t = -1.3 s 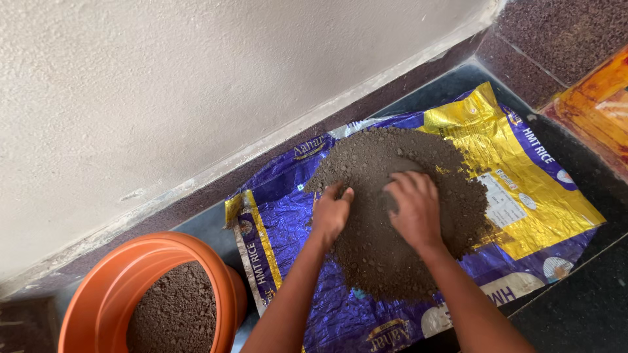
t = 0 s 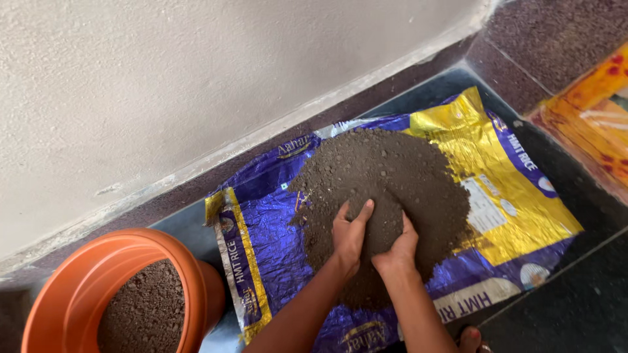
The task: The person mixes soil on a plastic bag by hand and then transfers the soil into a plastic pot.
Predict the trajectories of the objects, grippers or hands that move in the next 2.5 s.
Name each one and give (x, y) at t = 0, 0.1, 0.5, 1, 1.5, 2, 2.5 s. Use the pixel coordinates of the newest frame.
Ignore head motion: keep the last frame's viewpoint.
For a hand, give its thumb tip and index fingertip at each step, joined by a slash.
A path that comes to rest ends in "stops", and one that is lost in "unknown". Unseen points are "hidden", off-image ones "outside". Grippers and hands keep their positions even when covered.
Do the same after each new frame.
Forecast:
dark brown soil: (383, 216) (383, 217) (393, 211) (386, 208) (388, 200) (390, 208) (374, 197)
left hand: (370, 203)/(358, 200) (373, 198)/(364, 195) (387, 191)/(391, 185) (390, 183)/(399, 197) (407, 174)/(408, 174) (338, 174)/(318, 156) (335, 181)/(316, 159)
right hand: (402, 209)/(383, 198) (406, 208)/(388, 196) (417, 198)/(399, 181) (404, 189)/(387, 186) (411, 165)/(404, 155) (440, 144)/(436, 136) (381, 130)/(381, 126)

